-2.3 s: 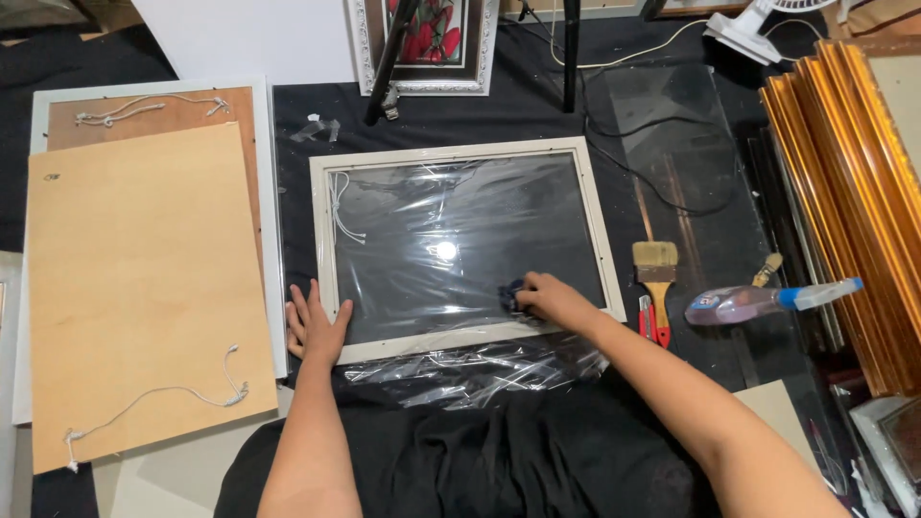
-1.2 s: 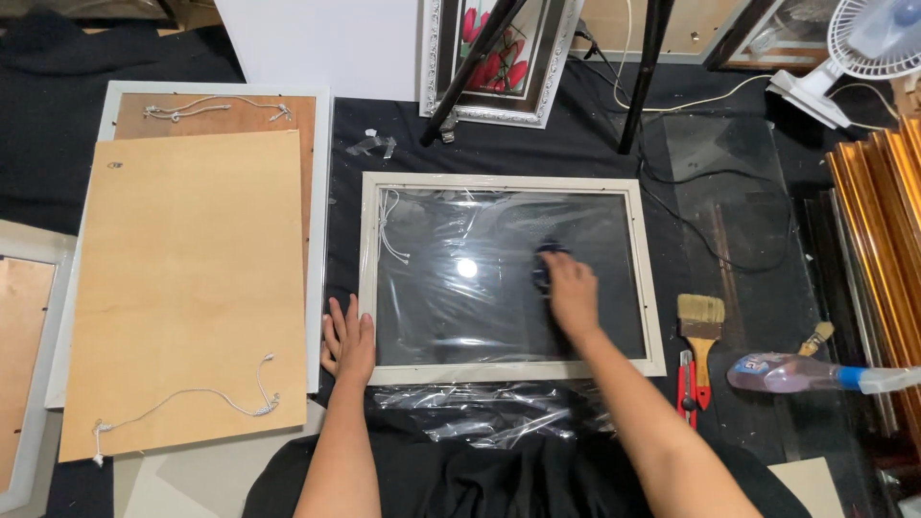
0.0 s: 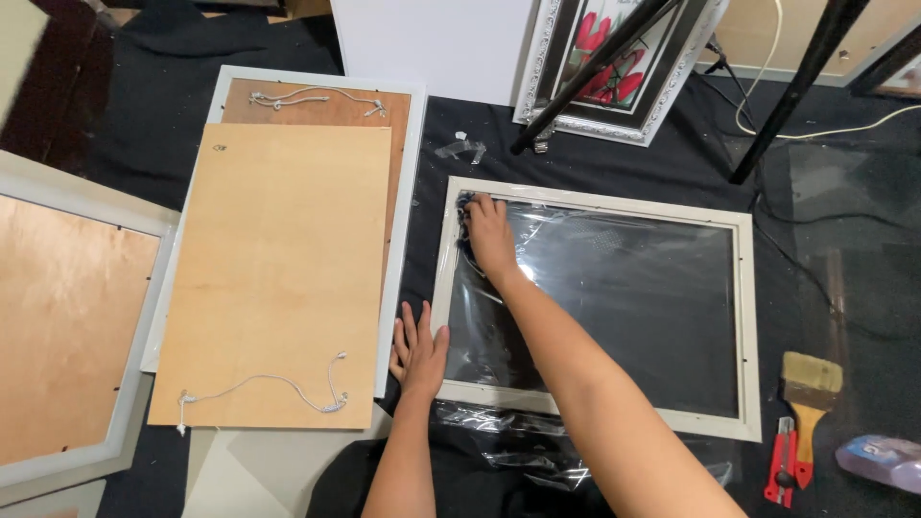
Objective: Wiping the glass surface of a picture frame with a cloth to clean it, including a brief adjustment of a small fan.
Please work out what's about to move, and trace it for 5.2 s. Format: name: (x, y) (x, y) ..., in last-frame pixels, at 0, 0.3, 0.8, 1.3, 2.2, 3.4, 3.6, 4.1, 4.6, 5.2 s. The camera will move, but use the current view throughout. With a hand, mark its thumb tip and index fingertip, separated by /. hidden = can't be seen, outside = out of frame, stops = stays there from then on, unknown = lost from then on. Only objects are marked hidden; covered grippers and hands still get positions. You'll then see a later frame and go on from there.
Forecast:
dark blue cloth: (468, 210) (483, 209) (709, 248) (548, 209) (713, 314) (576, 346) (454, 345) (662, 364) (501, 307) (705, 273)
right hand: (467, 225)/(468, 213) (494, 225)/(484, 210) (716, 258)/(711, 233) (543, 236)/(541, 211) (692, 327)/(704, 309) (581, 368)/(576, 357) (469, 367)/(465, 359) (673, 376)/(669, 371) (505, 334)/(498, 315) (706, 281)/(717, 264)

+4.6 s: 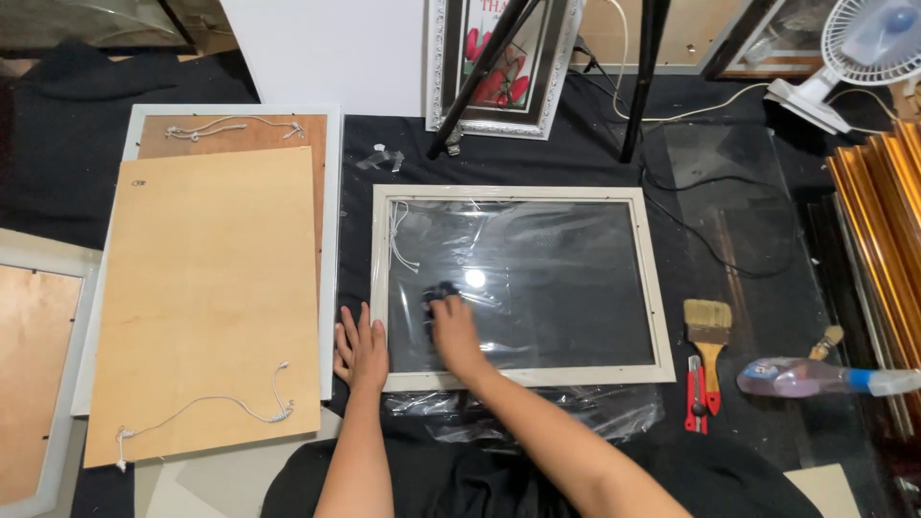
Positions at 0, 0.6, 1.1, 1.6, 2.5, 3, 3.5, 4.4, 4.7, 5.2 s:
dark blue cloth: (437, 296) (614, 241) (396, 230) (398, 259) (489, 205) (617, 221) (480, 231) (534, 271) (395, 296) (618, 323)
right hand: (444, 321)/(436, 304) (616, 248)/(622, 232) (405, 248)/(397, 232) (406, 276)/(392, 263) (500, 221)/(487, 209) (623, 231)/(624, 206) (477, 252)/(475, 232) (524, 292)/(532, 269) (405, 330)/(391, 306) (625, 332)/(622, 314)

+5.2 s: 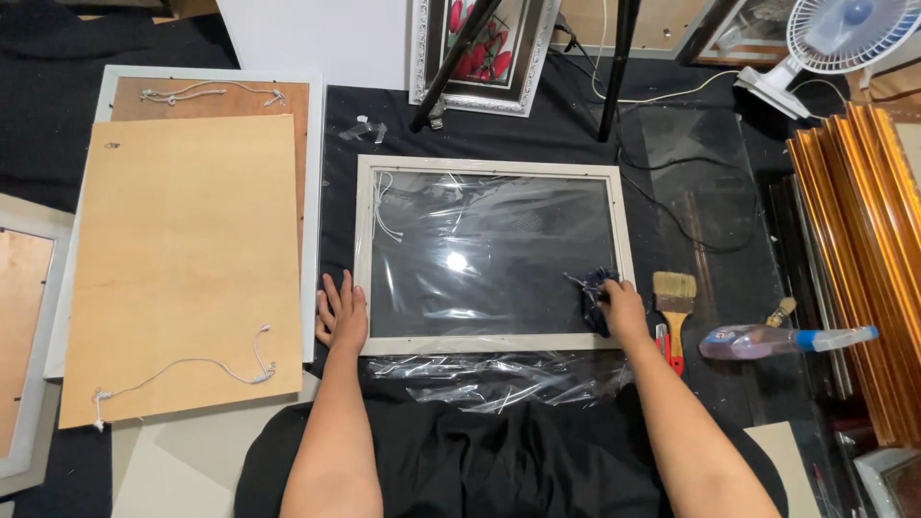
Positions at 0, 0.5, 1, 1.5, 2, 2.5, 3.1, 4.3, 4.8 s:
dark blue cloth: (594, 295) (411, 292) (392, 286) (452, 307) (500, 285) (473, 287) (478, 273) (560, 241) (462, 196)
left hand: (357, 286)/(347, 271) (359, 287)/(349, 272) (357, 286)/(349, 273) (363, 289)/(350, 273) (403, 295)/(382, 281) (498, 319)/(494, 292) (491, 298)/(495, 276) (564, 259)/(567, 241) (467, 221)/(472, 202)
right hand: (601, 303)/(598, 287) (425, 313)/(418, 305) (406, 294)/(401, 290) (467, 312)/(464, 310) (503, 304)/(504, 286) (606, 293)/(593, 280) (629, 259)/(616, 246) (615, 260)/(605, 248) (615, 264)/(606, 253)

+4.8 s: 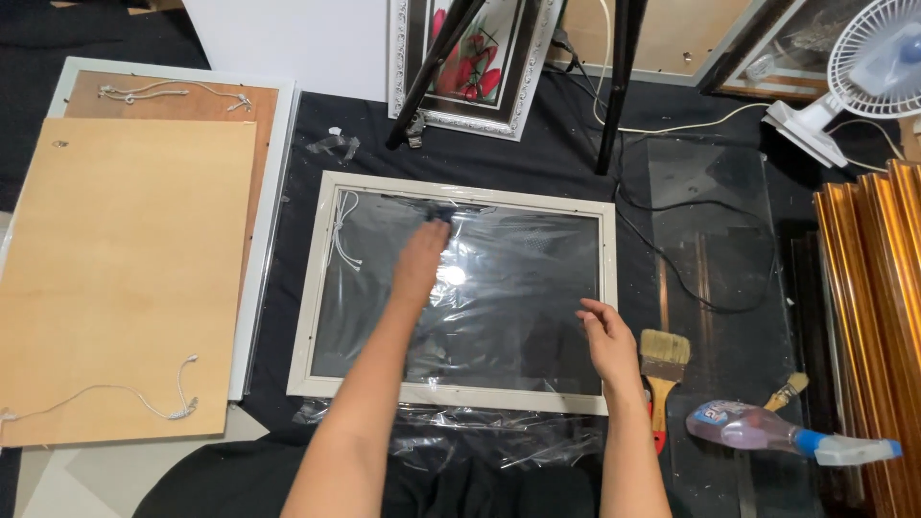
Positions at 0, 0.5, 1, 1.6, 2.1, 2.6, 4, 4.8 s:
dark blue cloth: (437, 219) (369, 195) (349, 193) (529, 217) (505, 242) (426, 263) (559, 334) (360, 354)
left hand: (441, 246)/(449, 226) (379, 210)/(370, 191) (349, 209)/(350, 193) (532, 235)/(532, 214) (495, 258)/(505, 239) (429, 292)/(428, 267) (553, 356)/(564, 334) (357, 369)/(363, 370)
right hand: (590, 318)/(583, 303) (587, 310)/(578, 296) (587, 312)/(578, 298) (592, 306)/(581, 293) (606, 308)/(596, 293) (617, 311)/(609, 295) (623, 313)/(620, 294) (624, 319)/(623, 297)

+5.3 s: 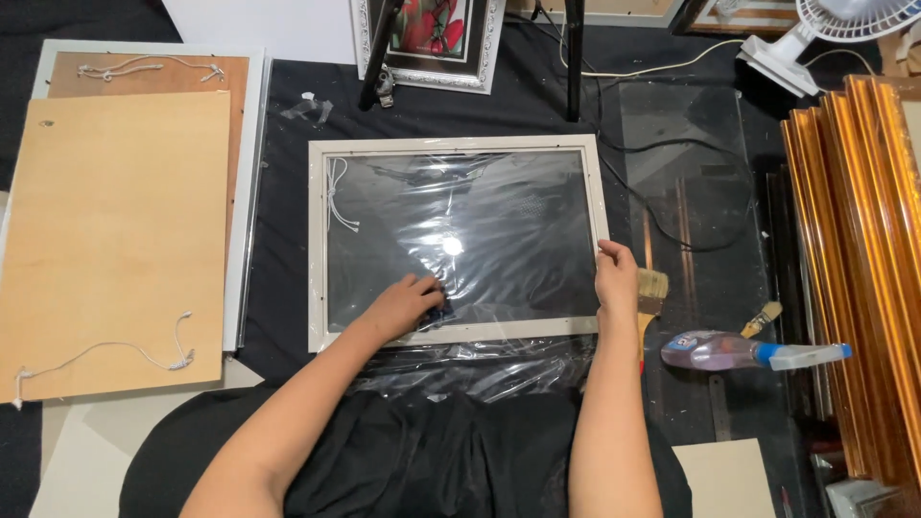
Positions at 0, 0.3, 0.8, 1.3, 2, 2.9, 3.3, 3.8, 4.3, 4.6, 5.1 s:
dark blue cloth: (435, 296) (401, 301) (404, 278) (332, 277) (401, 283) (336, 244) (553, 264) (341, 213) (556, 216) (458, 183) (368, 152)
cream picture frame with glass: (458, 239) (463, 240) (446, 233) (452, 231) (449, 232) (447, 232) (444, 229) (440, 233) stops
left hand: (426, 313)/(432, 307) (390, 312)/(396, 309) (396, 291)/(400, 275) (326, 277)/(341, 265) (410, 295)/(410, 286) (356, 270)/(344, 243) (549, 286)/(556, 263) (346, 230)/(347, 214) (551, 233)/(557, 219) (455, 204)/(459, 185) (376, 167)/(369, 152)
right hand: (598, 257)/(601, 244) (594, 282)/(616, 275) (595, 302)/(600, 287) (599, 300)/(602, 283) (597, 297)/(600, 283) (596, 299)/(598, 280) (592, 296)/(596, 280) stops

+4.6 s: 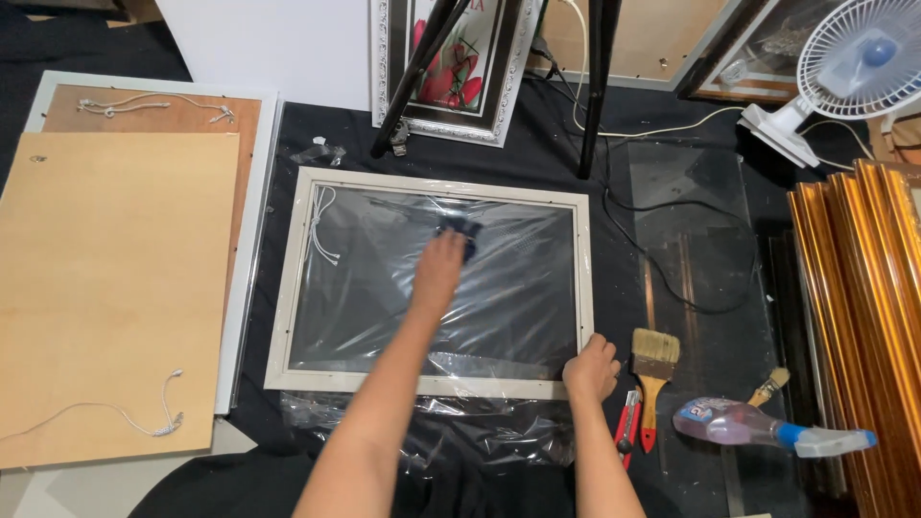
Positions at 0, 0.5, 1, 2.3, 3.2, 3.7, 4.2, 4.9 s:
dark blue cloth: (459, 235) (368, 199) (569, 244) (354, 286) (539, 327) (396, 347) (345, 332) (466, 269)
left hand: (455, 255)/(460, 236) (376, 215)/(369, 198) (564, 255)/(571, 243) (349, 311)/(359, 285) (538, 346)/(548, 332) (382, 368)/(390, 359) (352, 351)/(355, 340) (473, 270)/(464, 263)

